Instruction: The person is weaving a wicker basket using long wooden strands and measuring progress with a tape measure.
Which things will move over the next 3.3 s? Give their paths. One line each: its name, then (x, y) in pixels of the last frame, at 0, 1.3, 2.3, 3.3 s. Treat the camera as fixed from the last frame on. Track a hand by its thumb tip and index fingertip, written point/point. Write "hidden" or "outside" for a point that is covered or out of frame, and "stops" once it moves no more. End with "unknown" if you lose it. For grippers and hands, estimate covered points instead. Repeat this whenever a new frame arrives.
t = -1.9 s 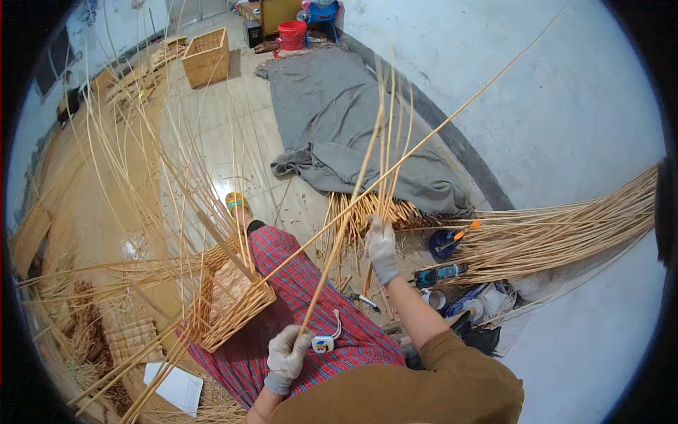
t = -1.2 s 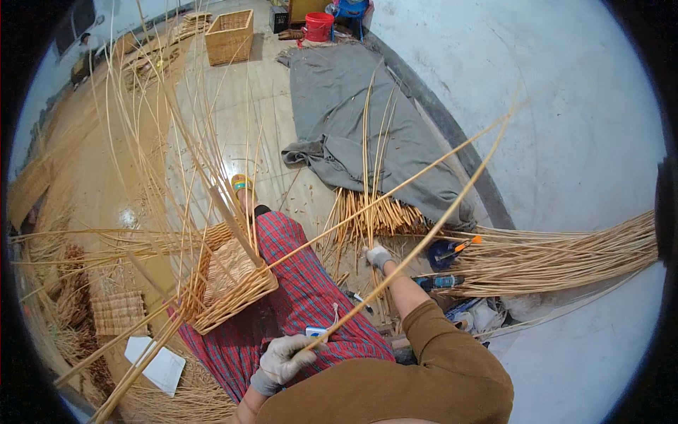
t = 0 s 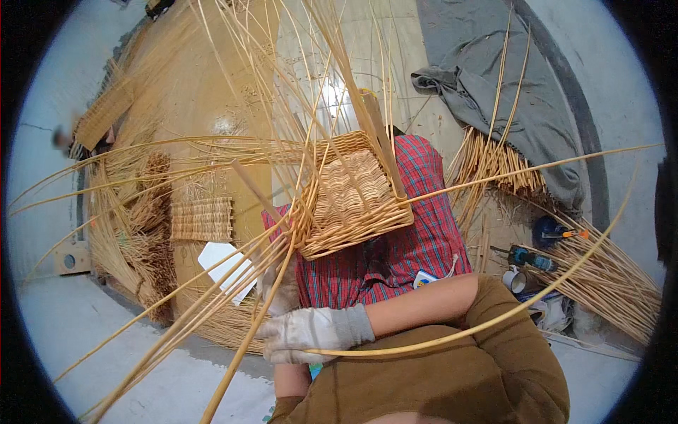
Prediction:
single long wicker strand: (509, 315) (514, 280) (494, 239) hidden
left hand: (265, 262)/(256, 250) (293, 242)/(287, 224) (308, 260)/(299, 225) (326, 240)/(298, 213)
right hand: (279, 362)/(272, 354) (323, 316)/(321, 318) (385, 226)/(398, 235) (340, 240)/(331, 229)

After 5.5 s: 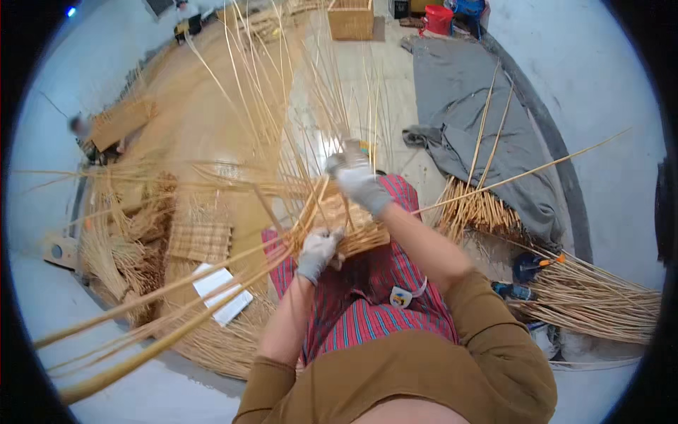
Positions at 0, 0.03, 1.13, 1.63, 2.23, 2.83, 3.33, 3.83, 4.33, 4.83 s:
partly woven wicker basket: (341, 220) (340, 216) (346, 212) (333, 212) (351, 210) (349, 210) (340, 214) (335, 210) (347, 209) (335, 212)
left hand: (347, 226)/(344, 238) (342, 227)/(340, 239) (343, 246)/(329, 221) (308, 260)/(299, 241) (306, 257)/(294, 232) (308, 259)/(293, 240) (328, 256)/(308, 228) (326, 222)/(326, 228) (330, 210)/(328, 212) (358, 205)/(343, 191)
right hand: (357, 175)/(356, 167) (365, 181)/(365, 174) (393, 240)/(398, 223) (322, 235)/(319, 206) (296, 185)/(309, 164) (250, 163)/(263, 142) (359, 193)/(347, 205) (359, 188)/(357, 185) (389, 201)/(386, 179) (390, 183)/(394, 172)

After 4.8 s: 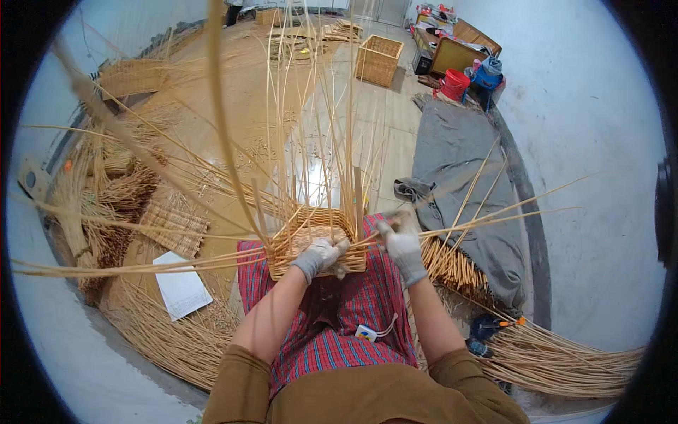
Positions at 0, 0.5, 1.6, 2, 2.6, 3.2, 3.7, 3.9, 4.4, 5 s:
partly woven wicker basket: (318, 240) (329, 239) (339, 221) (342, 204) (354, 221) (325, 216) (322, 242) (328, 243) stops
left hand: (344, 238)/(332, 222) (330, 265)/(320, 225) (337, 242)/(333, 211) (268, 175)/(286, 171) (303, 198)/(316, 195) (294, 224)/(281, 207) (281, 272)/(264, 256) (251, 261)/(249, 257) (268, 270)/(262, 248) (259, 276)/(260, 269)
right hand: (379, 225)/(385, 216) (376, 229)/(374, 220) (345, 240)/(342, 201) (375, 201)/(390, 189) (381, 216)/(398, 207) (348, 208)/(369, 201) (345, 287)/(347, 274) (355, 338)/(356, 332) (243, 358)/(241, 342) (369, 238)/(363, 244)

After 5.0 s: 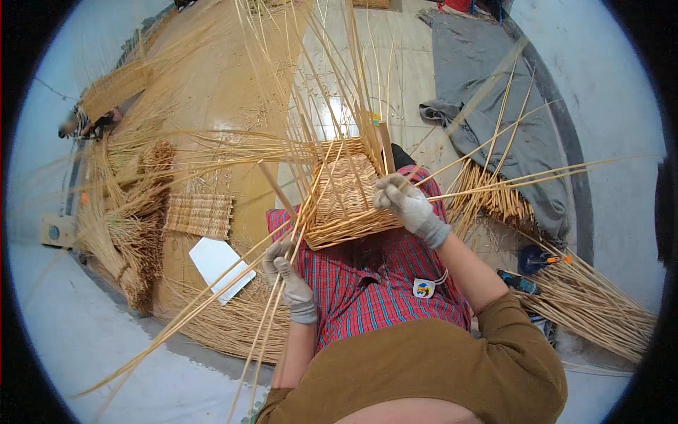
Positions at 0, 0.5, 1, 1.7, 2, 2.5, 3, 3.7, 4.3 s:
partly woven wicker basket: (347, 194) (349, 188) (337, 197) (352, 188) (359, 183) (356, 191) (353, 189) (348, 193) (345, 194)
left hand: (281, 255)/(282, 245) (328, 220)/(316, 212) (315, 216)/(302, 209) (340, 225)/(334, 217) (365, 196)/(362, 203) (358, 195)/(357, 201) (366, 193)/(341, 187) (313, 251)/(287, 227) (317, 247)/(298, 222)
right hand: (391, 184)/(385, 191) (373, 176)/(373, 172) (308, 160)/(300, 138) (420, 194)/(417, 191) (349, 141)/(345, 114) (347, 143)/(341, 114) (439, 182)/(430, 182) (284, 168)/(286, 165) (353, 189)/(342, 202)

